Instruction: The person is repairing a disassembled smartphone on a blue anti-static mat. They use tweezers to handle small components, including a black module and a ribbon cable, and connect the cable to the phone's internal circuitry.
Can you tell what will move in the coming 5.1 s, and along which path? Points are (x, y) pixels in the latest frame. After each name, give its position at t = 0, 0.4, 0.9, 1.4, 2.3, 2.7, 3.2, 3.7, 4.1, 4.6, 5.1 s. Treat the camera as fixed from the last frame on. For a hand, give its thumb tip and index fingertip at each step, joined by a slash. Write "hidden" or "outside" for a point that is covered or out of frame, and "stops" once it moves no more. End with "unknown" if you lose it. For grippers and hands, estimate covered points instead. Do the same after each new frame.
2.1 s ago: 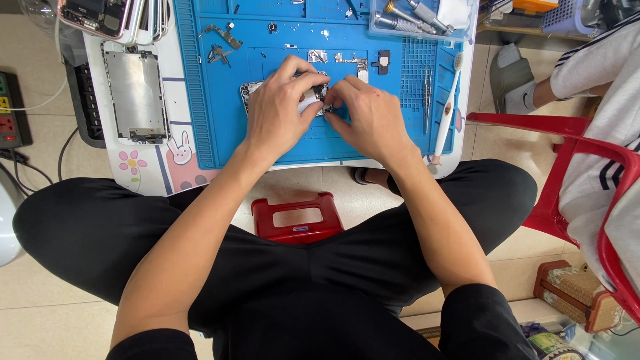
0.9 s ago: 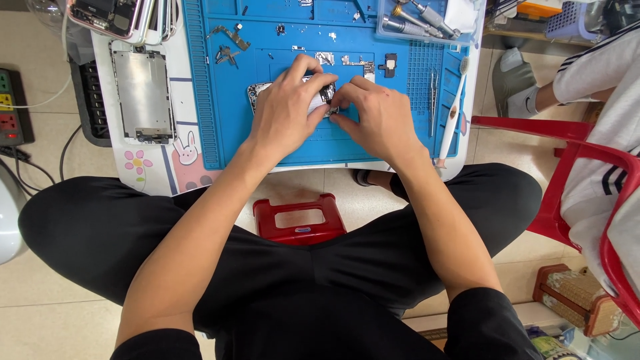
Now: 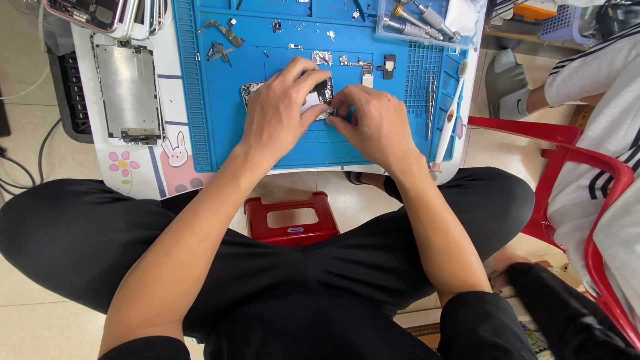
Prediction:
left hand: (325, 107)/(326, 74) (324, 106)/(328, 80) (324, 106)/(333, 90) (322, 102)/(323, 105) (333, 110)/(331, 88) (331, 109)/(326, 95) stops
right hand: (331, 117)/(338, 108) (332, 116)/(338, 114) (332, 117)/(338, 115) (333, 118)/(338, 111) (333, 115)/(335, 112) (324, 127)/(332, 108) (330, 123)/(341, 103) (331, 118)/(337, 111) (331, 117)/(334, 112) (331, 117)/(335, 111) (339, 105)/(339, 115)

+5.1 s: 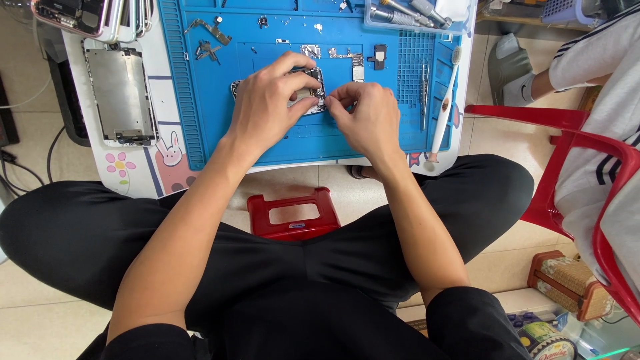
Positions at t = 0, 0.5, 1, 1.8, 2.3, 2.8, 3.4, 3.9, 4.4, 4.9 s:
right hand: (329, 98)/(330, 108) (331, 98)/(332, 111) (330, 96)/(332, 112) (334, 98)/(332, 108) (330, 98)/(332, 113) (330, 98)/(331, 108) (328, 98)/(329, 107) (318, 105)/(329, 106) (321, 102)/(335, 107) (322, 100)/(320, 90)

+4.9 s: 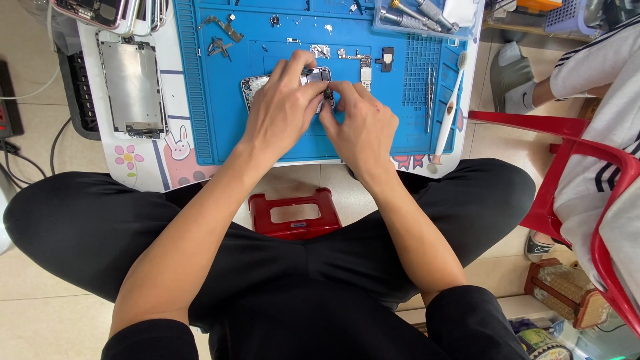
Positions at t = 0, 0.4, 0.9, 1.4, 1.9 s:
left hand: (319, 93)/(320, 90) (319, 94)/(323, 88) (320, 98)/(323, 87) (328, 104)/(328, 89) (325, 103)/(331, 84)
right hand: (331, 100)/(329, 90) (331, 102)/(329, 96) (333, 110)/(326, 91) (432, 91)/(439, 87) (463, 104)/(471, 106)

